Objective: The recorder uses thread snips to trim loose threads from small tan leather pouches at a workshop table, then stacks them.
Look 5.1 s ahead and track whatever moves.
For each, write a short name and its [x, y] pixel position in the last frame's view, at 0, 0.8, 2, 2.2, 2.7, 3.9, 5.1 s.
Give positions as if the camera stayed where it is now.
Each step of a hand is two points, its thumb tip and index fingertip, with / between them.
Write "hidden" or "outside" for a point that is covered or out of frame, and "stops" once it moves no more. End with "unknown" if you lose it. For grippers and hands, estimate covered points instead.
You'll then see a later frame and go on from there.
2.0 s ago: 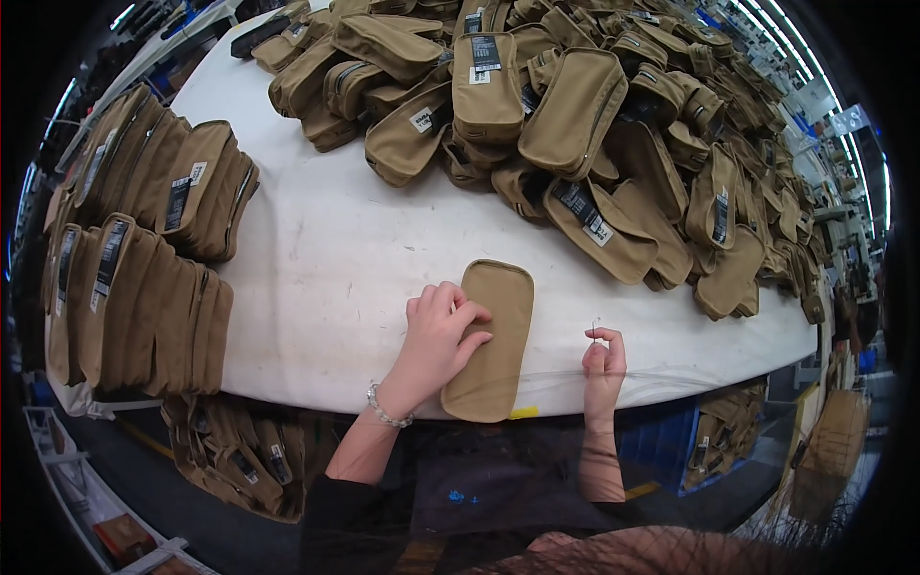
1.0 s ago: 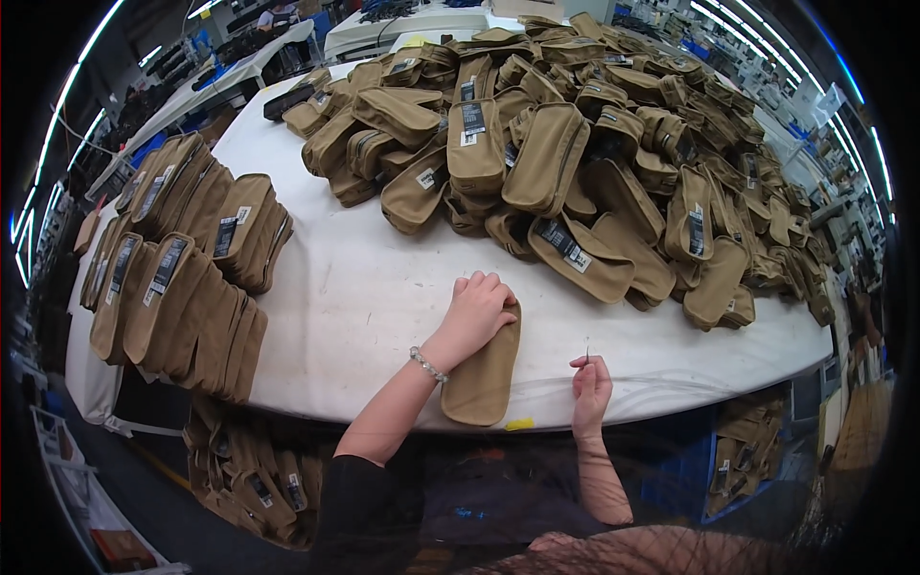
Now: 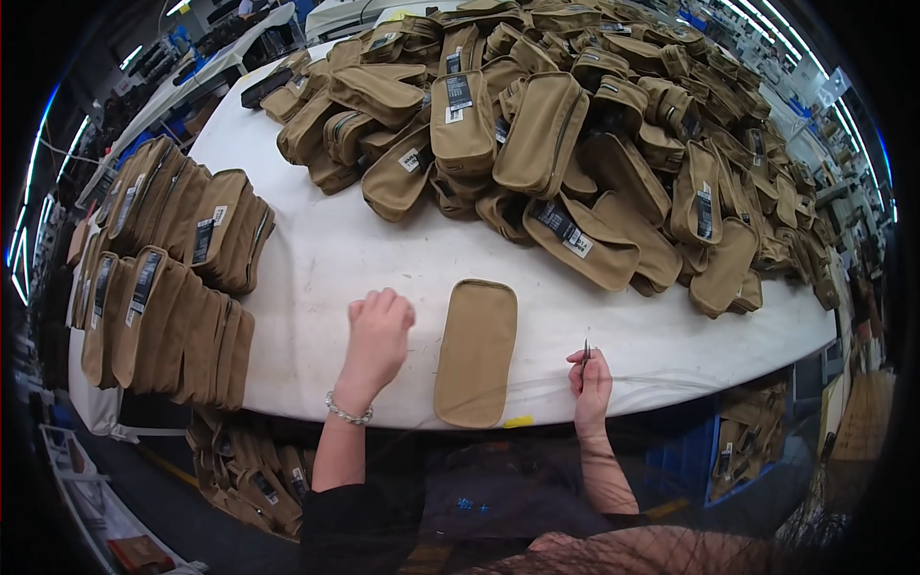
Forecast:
tan zippered pouch with black tag: [476, 354] [477, 354] [480, 346] [516, 352] [526, 369] [540, 373] [539, 372]
metal thread snips: [585, 358] [612, 378] hidden hidden [604, 388] [590, 419] [591, 391]
left hand: [406, 323]/[410, 322] [438, 372]/[425, 386] [443, 399]/[432, 409] [509, 426]/[500, 436] [520, 464]/[528, 458] [539, 406]/[539, 404] [546, 441]/[564, 417]
right hand: [591, 356]/[570, 362] [585, 373]/[596, 370] outside [752, 546]/[748, 547] [580, 387]/[582, 374] [556, 420]/[578, 422] [588, 397]/[590, 375]

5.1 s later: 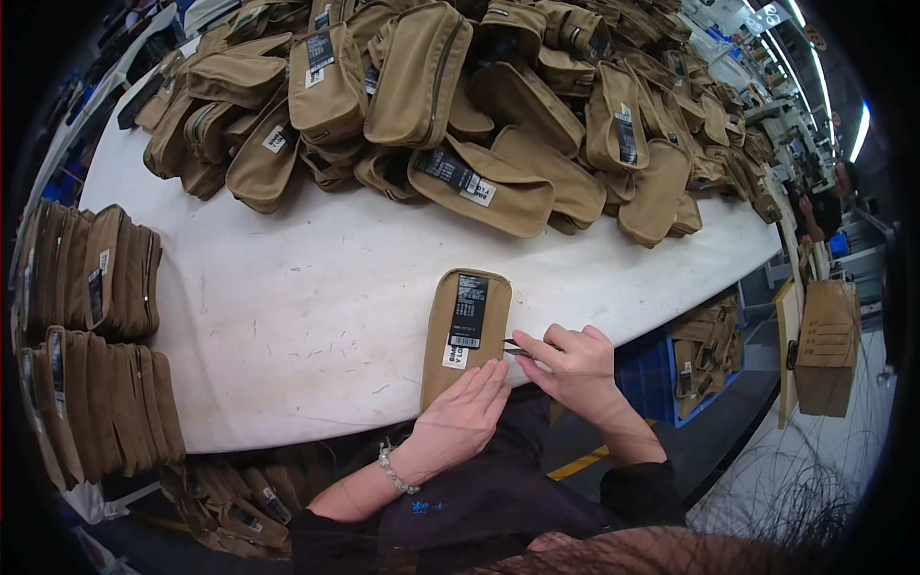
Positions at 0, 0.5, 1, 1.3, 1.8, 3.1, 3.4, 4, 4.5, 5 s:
metal thread snips: [526, 352] [518, 348] [512, 347] [530, 347] [521, 351] [518, 350] [530, 379] [530, 398] [506, 405] [509, 395]
left hand: [490, 413]/[504, 384] [490, 415]/[504, 387] [489, 414]/[504, 388] [488, 418]/[502, 385] [490, 417]/[503, 387] [441, 393]/[439, 375] [439, 393]/[436, 375] [417, 397]/[421, 385] [404, 391]/[402, 390] [407, 435]/[398, 418]
right hand: [525, 359]/[521, 336] [518, 356]/[515, 335] [513, 353]/[516, 338] [522, 354]/[525, 338] [513, 360]/[518, 344] [516, 358]/[521, 342] [527, 389]/[524, 376] [504, 419]/[513, 413] [481, 415]/[488, 417] [486, 403]/[482, 399]

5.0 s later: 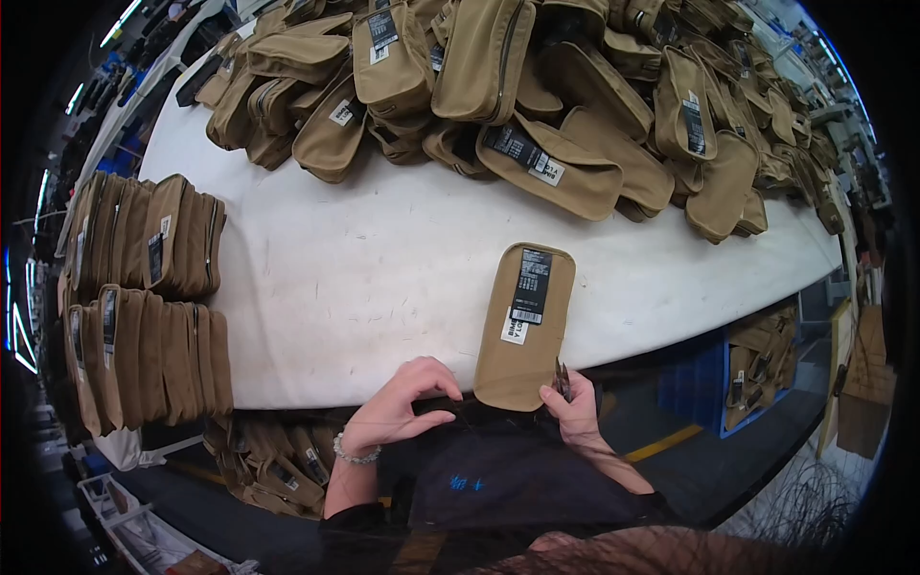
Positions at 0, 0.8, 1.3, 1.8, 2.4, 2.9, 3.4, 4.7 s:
tan zippered pouch with black tag: [525, 326] [294, 230] [143, 216] stops
tan zippered pouch with black tag: [483, 57] [483, 57] [483, 57] [483, 57] [506, 49] [506, 74] [539, 339] [528, 376]
metal thread snips: [562, 381] [555, 351] [535, 347] [532, 365] [585, 374] [605, 363] [570, 342] [590, 341]
left hand: [456, 410]/[449, 392] [276, 274]/[272, 280] [159, 227]/[152, 219] [336, 177]/[320, 128] [510, 118]/[507, 57] [449, 98]/[440, 111] [480, 359]/[471, 360] [511, 375]/[507, 369]
right hand: [538, 387]/[535, 382] [534, 357]/[524, 357] [517, 355]/[511, 355] [516, 365]/[515, 357] [569, 370]/[572, 360] [593, 353]/[581, 356] [528, 345]/[557, 347] [583, 344]/[587, 310]

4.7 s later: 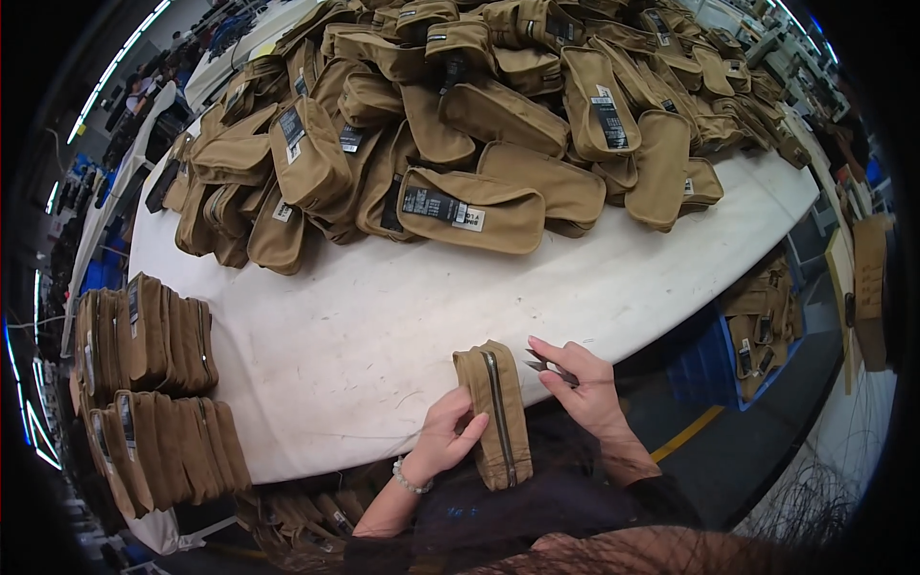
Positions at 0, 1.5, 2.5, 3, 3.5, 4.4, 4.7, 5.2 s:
metal thread snips: [551, 369] [569, 364] [562, 377] [559, 400] [549, 392] stops
left hand: [486, 414]/[482, 409] [493, 419]/[478, 421] [478, 385]/[468, 399] [500, 400]/[480, 401] unknown
right hand: [544, 373]/[541, 340] [569, 360]/[553, 352] [560, 386]/[552, 368] [555, 398]/[556, 375] stops

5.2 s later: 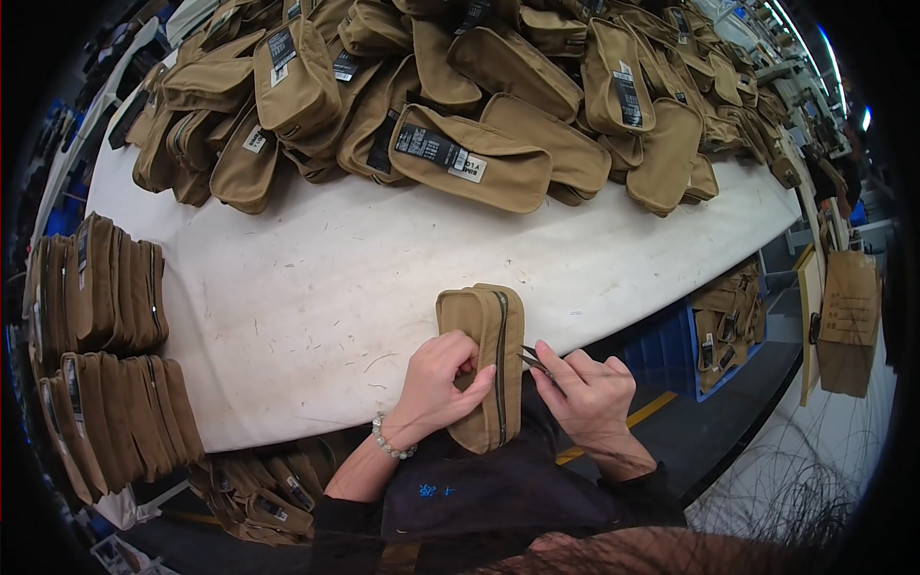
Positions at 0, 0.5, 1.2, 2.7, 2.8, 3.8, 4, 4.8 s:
tan zippered pouch with black tag: [484, 368] [486, 367] [485, 367] [509, 366] [510, 366] [507, 363] stops
metal thread snips: [538, 361] [537, 360] [550, 364] [556, 370] [558, 369] [564, 358] [580, 343] [504, 354]
left hand: [491, 367]/[469, 367] [493, 367]/[472, 367] [491, 365]/[471, 365] [504, 381]/[493, 334] [501, 377]/[487, 329] [485, 363]/[466, 371] [483, 365]/[465, 367] [486, 368]/[477, 362]
right hand: [541, 370]/[543, 345] [541, 370]/[544, 345] [541, 369]/[547, 345] [521, 382]/[554, 362] [524, 379]/[556, 360] [538, 366]/[552, 351] [575, 351]/[571, 324] [495, 360]/[506, 342]

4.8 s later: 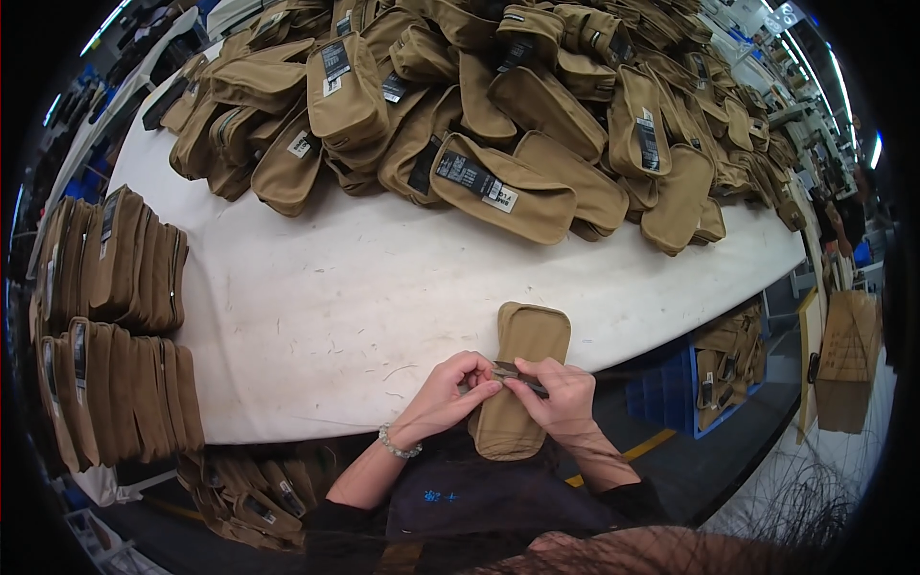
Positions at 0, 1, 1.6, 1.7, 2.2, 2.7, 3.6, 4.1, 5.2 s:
tan zippered pouch with black tag: [522, 379] [520, 376] [520, 366] [519, 366] [517, 366] [516, 366] [515, 365] [498, 337] [511, 341]
metal thread snips: [517, 375] [522, 374] [532, 375] [527, 381] [499, 398] [500, 394] [565, 376] [563, 359] [550, 374]
left hand: [499, 387]/[491, 382] [498, 382]/[489, 379] [473, 389]/[469, 382] [471, 395]/[466, 388] [470, 404]/[459, 396] [475, 409]/[468, 409] [483, 410]/[458, 415] [510, 406]/[488, 405] [515, 362]/[512, 359]
right hand: [509, 380]/[521, 363] [512, 378]/[521, 364] [518, 382]/[529, 360] [516, 390]/[527, 368] [494, 404]/[505, 385] [489, 398]/[503, 383] [530, 376]/[555, 373] [534, 365]/[552, 361] [549, 384]/[556, 367]

